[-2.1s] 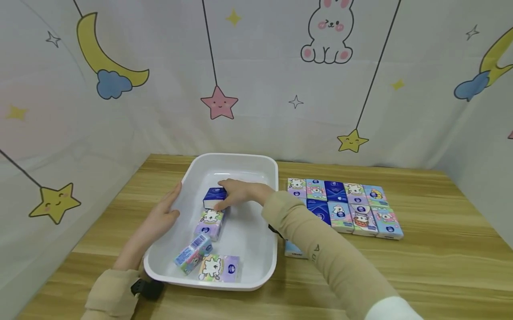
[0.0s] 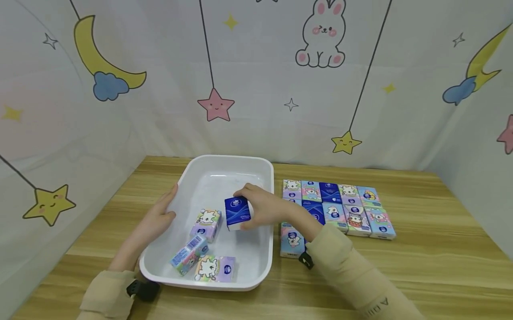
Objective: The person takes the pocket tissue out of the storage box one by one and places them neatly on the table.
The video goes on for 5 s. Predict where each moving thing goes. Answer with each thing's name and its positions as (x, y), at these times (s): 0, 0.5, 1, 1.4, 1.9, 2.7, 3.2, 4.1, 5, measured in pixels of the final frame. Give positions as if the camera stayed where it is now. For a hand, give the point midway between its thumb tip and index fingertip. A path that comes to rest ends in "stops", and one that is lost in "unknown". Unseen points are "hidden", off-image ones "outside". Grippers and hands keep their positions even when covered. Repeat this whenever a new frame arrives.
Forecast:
dark blue pocket tissue pack: (237, 212) (244, 215) (250, 219) (258, 219) (277, 222) (310, 229) (322, 234) (344, 240) (342, 244)
right hand: (233, 210) (239, 212) (244, 218) (252, 217) (269, 220) (299, 226) (312, 233) (335, 239) (333, 244)

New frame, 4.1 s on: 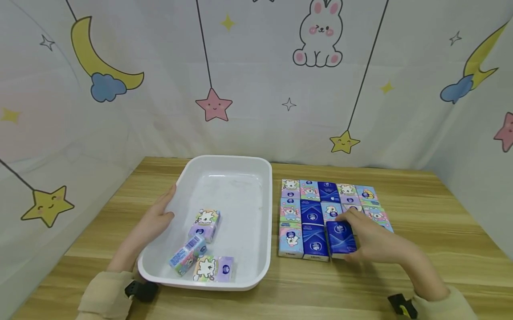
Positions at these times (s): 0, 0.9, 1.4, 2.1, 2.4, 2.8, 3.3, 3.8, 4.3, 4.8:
right hand: (333, 238) (331, 243) (331, 243) (325, 241) (316, 239) (304, 234) (279, 238) (252, 242) (231, 252) (215, 259)

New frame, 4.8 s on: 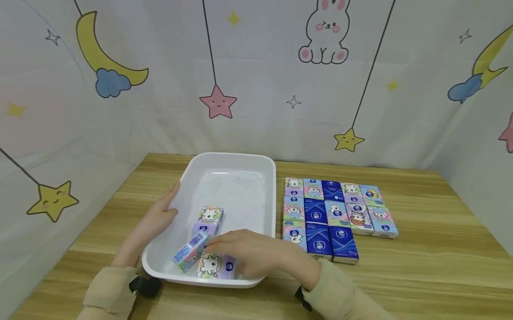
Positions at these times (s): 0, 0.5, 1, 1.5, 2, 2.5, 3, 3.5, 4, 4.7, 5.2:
purple cartoon pocket tissue pack: (217, 267) (216, 269) (217, 269) (228, 264) (231, 255) (237, 245) (255, 240) (271, 235) (291, 234) (326, 228) (341, 236)
right hand: (218, 257) (211, 263) (213, 264) (224, 260) (224, 253) (226, 243) (242, 237) (260, 234) (278, 231) (312, 224) (324, 233)

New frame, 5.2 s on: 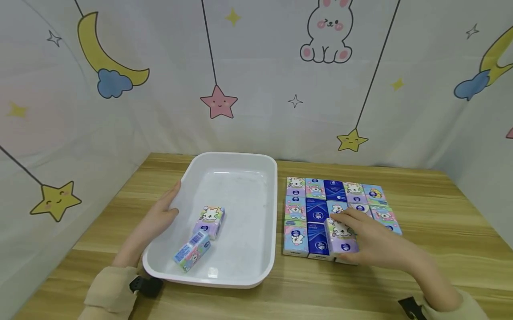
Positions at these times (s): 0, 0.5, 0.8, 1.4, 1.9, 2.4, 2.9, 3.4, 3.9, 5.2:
purple cartoon pocket tissue pack: (343, 236) (359, 238) (367, 238) (371, 243) (370, 246) stops
right hand: (326, 234) (343, 234) (349, 236) (357, 242) (354, 245) (353, 246) (351, 244) (344, 239) (326, 239) (245, 234)

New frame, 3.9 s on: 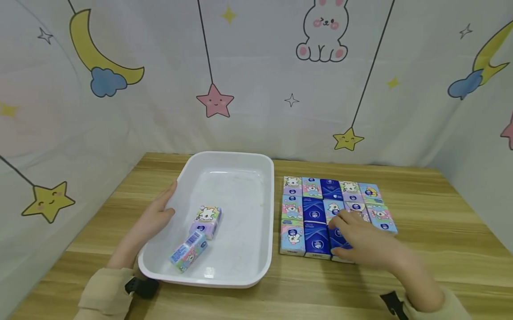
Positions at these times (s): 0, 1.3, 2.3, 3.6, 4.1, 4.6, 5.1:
purple cartoon pocket tissue pack: (206, 221) (206, 221) (206, 221) (206, 223) (217, 224) (224, 223) (241, 222)
right hand: (323, 238) (242, 233) (216, 219) (205, 220) (216, 221) (223, 220) (238, 220)

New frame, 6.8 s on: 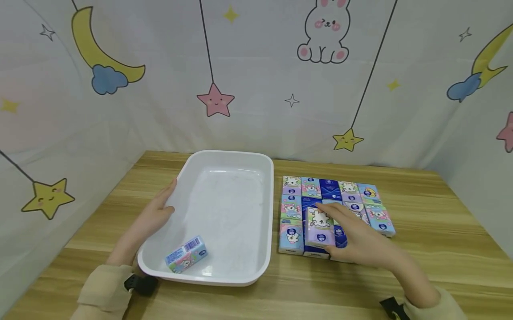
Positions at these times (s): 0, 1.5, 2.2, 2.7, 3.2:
purple cartoon pocket tissue pack: (321, 228) (391, 239) (393, 247) stops
right hand: (314, 224) (381, 238) (384, 244) (384, 246) (375, 247)

